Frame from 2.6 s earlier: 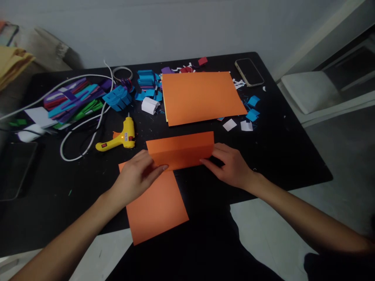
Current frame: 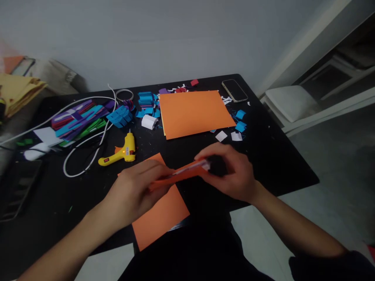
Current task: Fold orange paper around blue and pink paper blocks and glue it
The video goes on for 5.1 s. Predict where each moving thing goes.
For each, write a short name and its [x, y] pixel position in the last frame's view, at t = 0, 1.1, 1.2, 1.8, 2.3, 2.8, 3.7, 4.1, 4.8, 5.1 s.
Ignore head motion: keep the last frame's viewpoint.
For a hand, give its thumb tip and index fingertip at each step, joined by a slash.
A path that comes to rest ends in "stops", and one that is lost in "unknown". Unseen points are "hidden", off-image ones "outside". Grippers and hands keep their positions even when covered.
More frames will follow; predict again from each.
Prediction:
folded orange paper with paper blocks inside: [179, 173] [174, 165] [174, 165] [178, 167] [179, 167] [180, 163] [180, 164] [179, 158] [168, 159] [170, 158]
left hand: [170, 180]/[173, 178] [170, 162]/[172, 159] [168, 160]/[170, 154] [168, 160]/[175, 159] [168, 161]/[168, 163] [172, 169]/[172, 167] [179, 169]/[180, 169] [171, 165]/[169, 165] [162, 164]/[161, 155] [162, 164]/[161, 156]
right hand: [199, 168]/[200, 156] [175, 157]/[173, 153] [176, 157]/[174, 153] [177, 152]/[174, 154] [177, 155]/[173, 155] [175, 156]/[176, 152] [173, 159]/[170, 158] [181, 153]/[185, 148] [182, 155]/[177, 152] [181, 156]/[178, 150]

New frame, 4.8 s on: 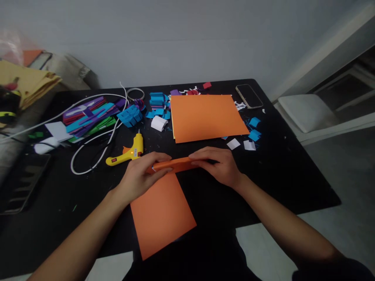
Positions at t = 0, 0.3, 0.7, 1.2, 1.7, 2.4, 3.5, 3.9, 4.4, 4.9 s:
folded orange paper with paper blocks inside: [178, 165] [180, 164] [180, 163] [183, 163] [182, 164] [187, 174] [180, 173] [179, 171] [176, 166] [175, 164]
left hand: [171, 169]/[170, 160] [171, 170]/[170, 160] [170, 169]/[171, 160] [168, 171]/[176, 165] [176, 168]/[173, 166] [190, 188]/[189, 187] [191, 186]/[186, 188] [190, 184]/[186, 185] [186, 178]/[183, 181] [184, 177]/[182, 180]
right hand: [193, 162]/[188, 159] [192, 163]/[189, 156] [190, 163]/[190, 157] [192, 164]/[189, 155] [191, 161]/[192, 148] [196, 159]/[188, 161] [192, 158]/[181, 153] [193, 164]/[182, 155] [196, 169]/[186, 163] [200, 172]/[189, 163]

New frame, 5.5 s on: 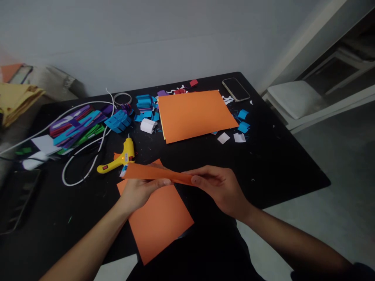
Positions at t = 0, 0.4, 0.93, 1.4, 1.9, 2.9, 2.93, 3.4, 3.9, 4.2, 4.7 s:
folded orange paper with paper blocks inside: [161, 175] [162, 178] [159, 179] [158, 180] [154, 183] [159, 173] [158, 173] [158, 172] [167, 168] [174, 167] [175, 166]
left hand: [173, 178]/[171, 176] [175, 181]/[172, 179] [175, 182]/[173, 180] [177, 184]/[173, 184] [177, 185]/[177, 185] [175, 183]/[173, 183] [174, 181]/[172, 181] [176, 180]/[173, 181] [175, 183]/[174, 178] [168, 168]/[168, 166] [162, 167]/[167, 155]
right hand: [190, 180]/[186, 174] [186, 181]/[182, 176] [176, 182]/[171, 175] [167, 184]/[163, 176] [157, 183]/[151, 179] [167, 164]/[158, 157] [170, 164]/[161, 155] [170, 172]/[161, 168] [167, 172]/[167, 150] [177, 156]/[177, 146] [180, 161]/[179, 141]

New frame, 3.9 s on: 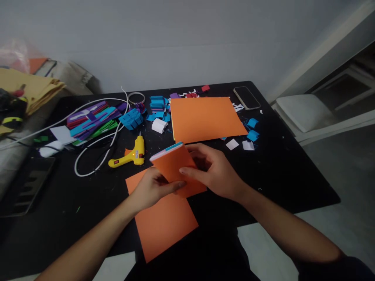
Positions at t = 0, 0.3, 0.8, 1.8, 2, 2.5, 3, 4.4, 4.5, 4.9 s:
folded orange paper with paper blocks inside: [178, 169] [183, 168] [184, 167] [187, 174] stops
left hand: [184, 184]/[182, 179] [178, 169]/[178, 167] [172, 166]/[177, 156] [184, 195]/[185, 187] [179, 196]/[181, 195] [174, 181]/[176, 175] [172, 179]/[175, 171] [172, 183]/[171, 167] [172, 184]/[171, 169] [172, 182]/[174, 172]
right hand: [179, 172]/[180, 150] [189, 157]/[188, 148] [190, 163]/[190, 143] [210, 190]/[194, 173] [205, 185]/[193, 174] [203, 185]/[193, 176] [203, 183]/[195, 173] [207, 179]/[198, 168] [207, 179]/[196, 171] [202, 180]/[196, 173]

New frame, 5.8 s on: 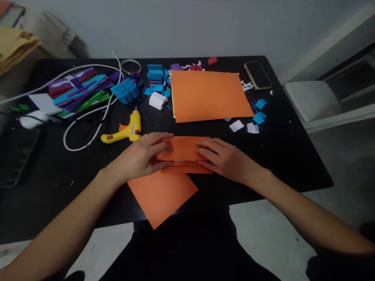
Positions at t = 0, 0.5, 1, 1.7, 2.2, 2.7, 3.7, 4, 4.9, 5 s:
folded orange paper with paper blocks inside: [186, 155] [186, 154] [187, 149] [189, 148] [192, 148] [193, 144] [195, 154] [200, 155] [197, 155] [197, 155]
left hand: [171, 161]/[172, 152] [173, 165]/[176, 154] [178, 160]/[180, 160] [190, 164]/[192, 141] [187, 160]/[190, 150] [191, 151]/[191, 138] [192, 149]/[180, 144] [200, 147]/[202, 148] [148, 144]/[154, 129] [131, 138]/[132, 123]
right hand: [201, 159]/[195, 153] [200, 161]/[193, 154] [202, 169]/[197, 156] [200, 152]/[198, 151] [207, 146]/[203, 145] [210, 146]/[203, 138] [190, 134]/[196, 136] [189, 135]/[198, 136] [200, 137]/[198, 143] [199, 137]/[199, 144]

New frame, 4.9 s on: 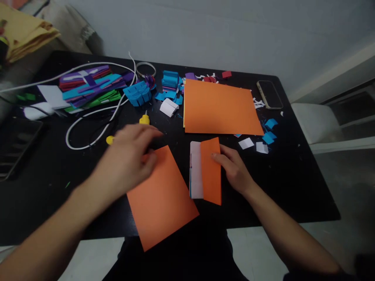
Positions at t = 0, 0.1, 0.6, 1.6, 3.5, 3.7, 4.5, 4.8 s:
yellow hot glue gun: [139, 124] [136, 134] [153, 141] [168, 150] hidden [153, 171] [147, 140] [147, 140]
left hand: [156, 152]/[163, 137] [138, 143]/[140, 127] [151, 149]/[152, 143] [168, 156]/[159, 160] unknown
right hand: [210, 152]/[207, 157] [210, 152]/[208, 159] [209, 151]/[208, 160] [208, 152]/[204, 159] [207, 152]/[205, 158] [207, 151]/[204, 158] [202, 160]/[203, 161] [201, 162]/[200, 159]

